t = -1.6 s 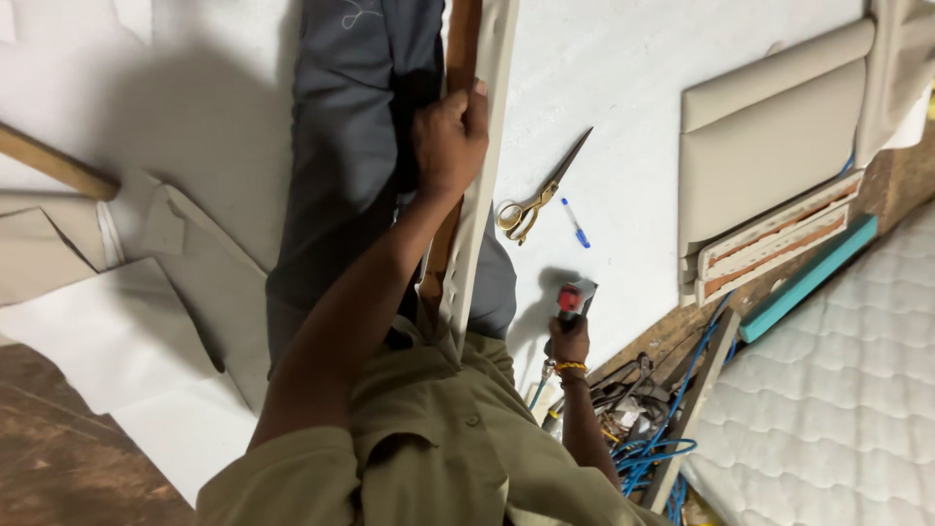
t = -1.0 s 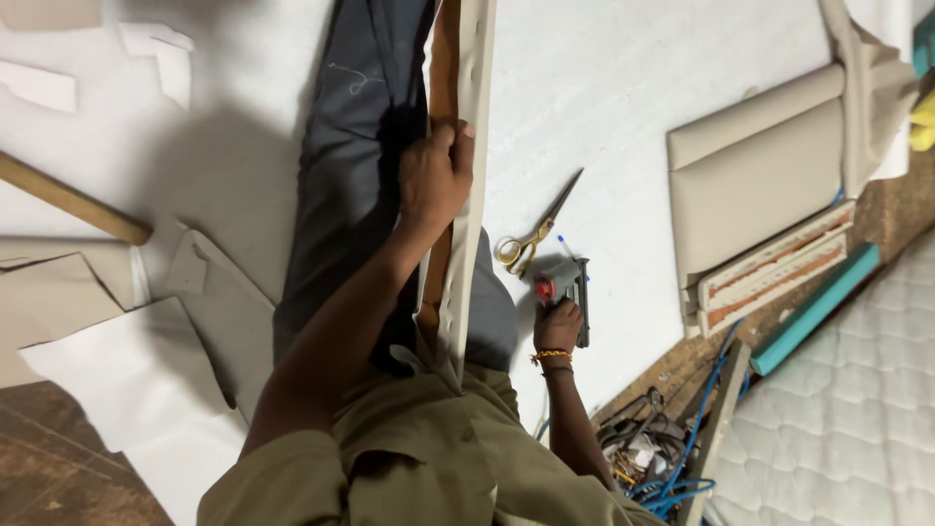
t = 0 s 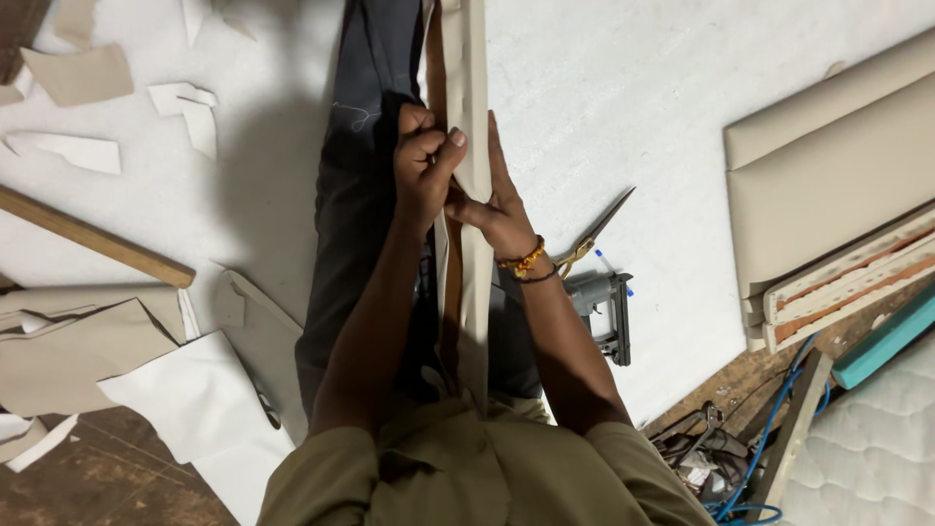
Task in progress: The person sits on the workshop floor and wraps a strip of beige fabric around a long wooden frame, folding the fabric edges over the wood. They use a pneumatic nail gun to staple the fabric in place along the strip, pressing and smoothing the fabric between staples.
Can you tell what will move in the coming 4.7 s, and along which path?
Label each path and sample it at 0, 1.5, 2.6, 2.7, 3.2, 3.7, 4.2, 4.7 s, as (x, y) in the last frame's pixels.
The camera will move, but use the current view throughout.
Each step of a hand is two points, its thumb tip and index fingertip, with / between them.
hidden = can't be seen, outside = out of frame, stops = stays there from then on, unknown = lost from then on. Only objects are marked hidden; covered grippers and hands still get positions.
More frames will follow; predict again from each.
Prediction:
long wooden frame wrapped in beige fabric: (466, 175) (504, 163) (500, 155) (493, 159) (473, 178) (461, 181) (462, 194) (463, 203)
gray and red pneumatic nail gun: (602, 310) (594, 146) (681, 185) (700, 234) (620, 323) (615, 335) stops
left hand: (461, 137)/(452, 156) (507, 118)/(493, 128) (494, 113)/(486, 128) (489, 125)/(478, 139) (499, 175)/(473, 205) (461, 178)/(451, 203) (452, 182)/(454, 197) (443, 186)/(452, 193)
right hand: (460, 211)/(488, 113) (637, 195)/(640, 166) (674, 230)/(692, 174) (684, 273)/(709, 236) (592, 334)/(614, 327) (500, 252)/(526, 199) (454, 266)/(480, 163) (451, 266)/(486, 168)

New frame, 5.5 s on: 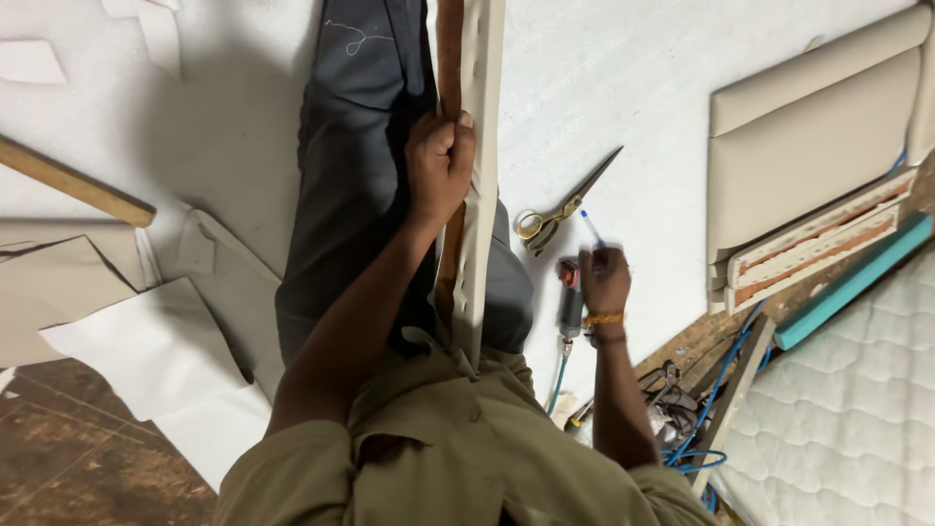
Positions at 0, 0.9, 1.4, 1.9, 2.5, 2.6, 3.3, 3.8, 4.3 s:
long wooden frame wrapped in beige fabric: (473, 153) (497, 153) (504, 146) (485, 130) (461, 156) (460, 158) (468, 176) (457, 171) (476, 179)
gray and red pneumatic nail gun: (576, 292) (625, 171) (513, 114) (669, 210) (584, 290) (583, 297) (583, 297) (583, 297) (574, 287)
left hand: (469, 115)/(459, 148) (495, 104)/(484, 119) (501, 102)/(495, 99) (474, 95)/(469, 113) (467, 167)/(447, 191) (465, 168)/(447, 189) (463, 179)/(454, 202) (449, 169)/(439, 194) (473, 162)/(451, 192)
right hand: (577, 247)/(588, 249) (646, 221)/(650, 193) (569, 158)/(579, 122) (647, 240)/(677, 200) (539, 281)/(557, 258) (502, 270)/(540, 227) (453, 255)/(478, 169) (491, 253)/(532, 200) (548, 301)/(566, 299)

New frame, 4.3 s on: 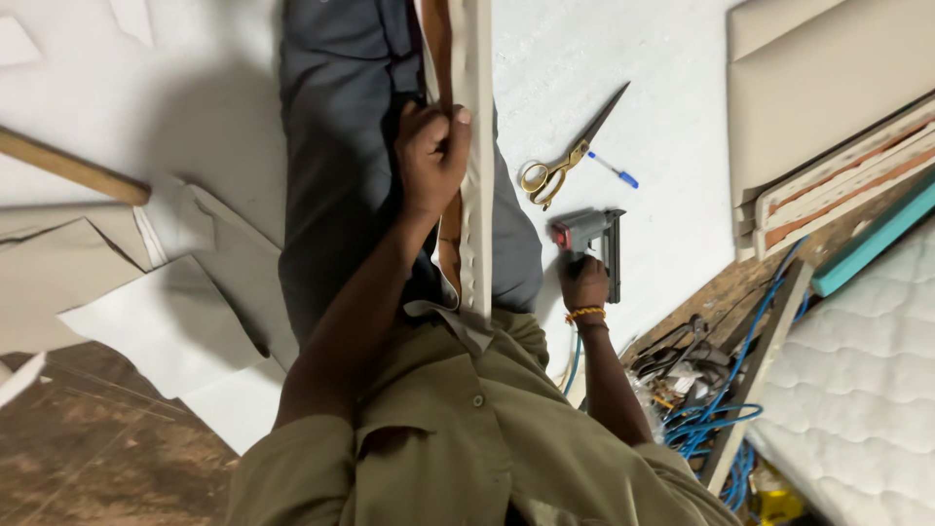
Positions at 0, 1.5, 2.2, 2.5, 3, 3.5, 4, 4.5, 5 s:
long wooden frame wrapped in beige fabric: (470, 129) (478, 98) (434, 86) (439, 93) (445, 101) (451, 100) (470, 105) (474, 110) (461, 121)
gray and red pneumatic nail gun: (590, 245) (659, 190) (589, 261) (589, 261) (589, 261) (574, 256) (606, 147) (532, 98) (602, 244)
left hand: (465, 110)/(445, 145) (473, 89)/(463, 110) (429, 82)/(414, 105) (432, 93)/(421, 114) (436, 92)/(424, 112) (446, 85)/(426, 108) (474, 80)/(453, 49) (475, 80)/(466, 58) (471, 158)/(444, 158)
right hand: (564, 262)/(582, 259) (645, 226)/(662, 189) (453, 182)/(505, 119) (431, 151)/(456, 75) (502, 169)/(532, 115) (542, 272)/(561, 269) (614, 197)/(619, 154) (574, 146)/(580, 110) (576, 264)/(599, 252)

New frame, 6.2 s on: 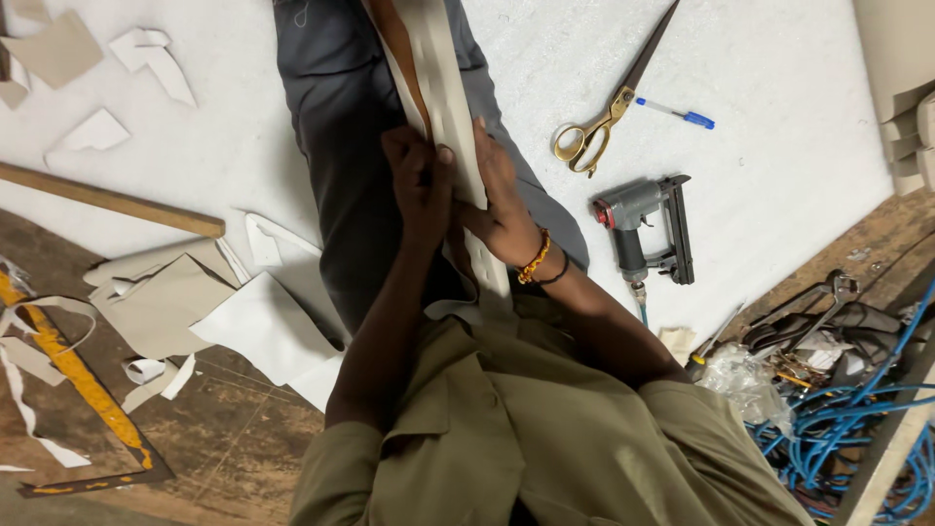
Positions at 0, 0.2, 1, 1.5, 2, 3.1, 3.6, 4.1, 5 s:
long wooden frame wrapped in beige fabric: (450, 124) (454, 132) (474, 124) (491, 135) (497, 128) (464, 126) (465, 127) (489, 134) (501, 123)
gray and red pneumatic nail gun: (644, 228) (644, 228) (653, 215) (703, 179) (571, 155) (644, 233) (644, 233) (667, 214) (583, 163)
left hand: (447, 151)/(440, 163) (448, 153)/(442, 165) (484, 137)/(462, 163) (504, 129)/(486, 150) (510, 124)/(495, 116) (473, 170)/(454, 185) (481, 167)/(457, 182) (503, 157)/(506, 136) (514, 150)/(520, 130)
right hand: (464, 212)/(479, 126) (465, 216)/(483, 133) (620, 243)/(652, 232) (688, 228)/(704, 190) (615, 183)/(588, 140) (505, 217)/(530, 159) (587, 219)/(603, 200) (656, 248)/(669, 236) (641, 197)/(631, 158)

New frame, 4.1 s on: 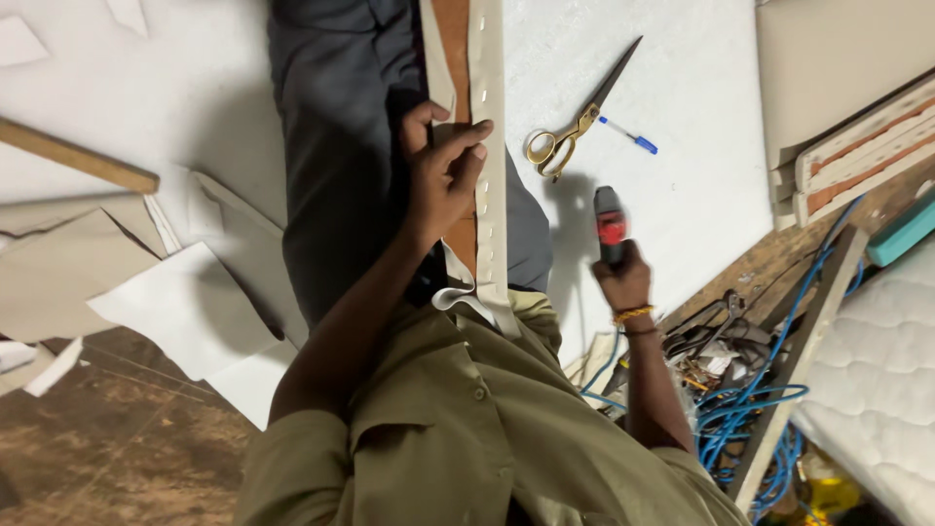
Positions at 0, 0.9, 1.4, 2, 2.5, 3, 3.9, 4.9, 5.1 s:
long wooden frame wrapped in beige fabric: (472, 124) (483, 116) (454, 77) (404, 60) (401, 33) (420, 29) (424, 22) (384, 11) (376, 18)
gray and red pneumatic nail gun: (611, 226) (568, 158) (609, 231) (602, 248) stops
left hand: (483, 149)/(489, 128) (492, 144)/(501, 125) (496, 180)/(450, 109) (421, 182)/(388, 112) (422, 186)/(393, 123) (438, 194)/(412, 122) (456, 197)/(420, 123) (428, 158)/(398, 98) (431, 164)/(393, 107)
right hand: (596, 259)/(607, 249) (606, 199)/(602, 163) (587, 248)/(606, 238) (442, 192)/(417, 166) outside unknown

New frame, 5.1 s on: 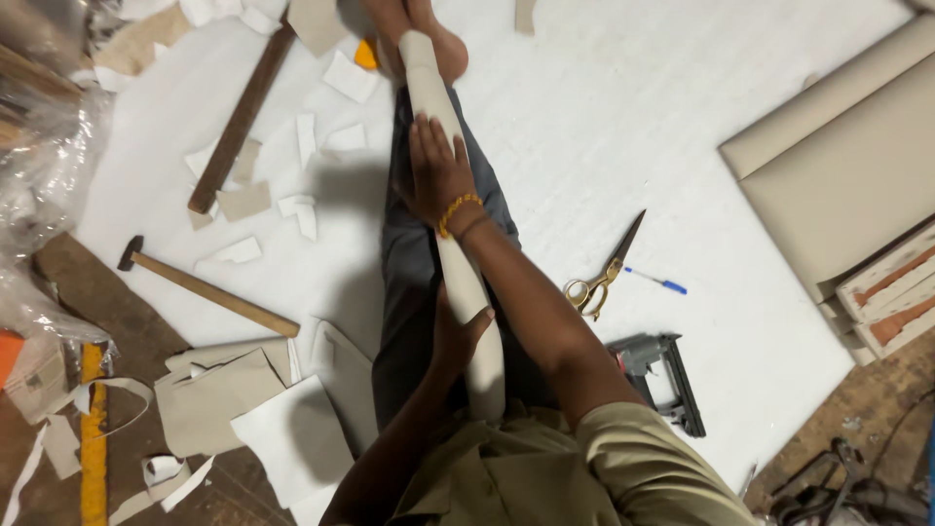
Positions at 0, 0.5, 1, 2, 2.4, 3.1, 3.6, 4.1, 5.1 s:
long wooden frame wrapped in beige fabric: (451, 219) (446, 214) (461, 216) (478, 250) (474, 238) (437, 273) (432, 287) (437, 307) (442, 311)
left hand: (490, 313)/(462, 273) (483, 319)/(457, 282) (471, 291)/(474, 247) (457, 266)/(442, 233) (479, 328)/(451, 278) (422, 425)/(414, 361) (412, 373)/(401, 336) (461, 273)/(443, 216) (475, 285)/(448, 217)
right hand: (399, 186)/(417, 125) (404, 132)/(436, 83) (528, 227)/(505, 222) (508, 274)/(481, 265) (478, 300)/(482, 278) (508, 156)/(501, 155) (469, 114)/(462, 119) (474, 152)/(475, 167) (492, 183)/(481, 203)

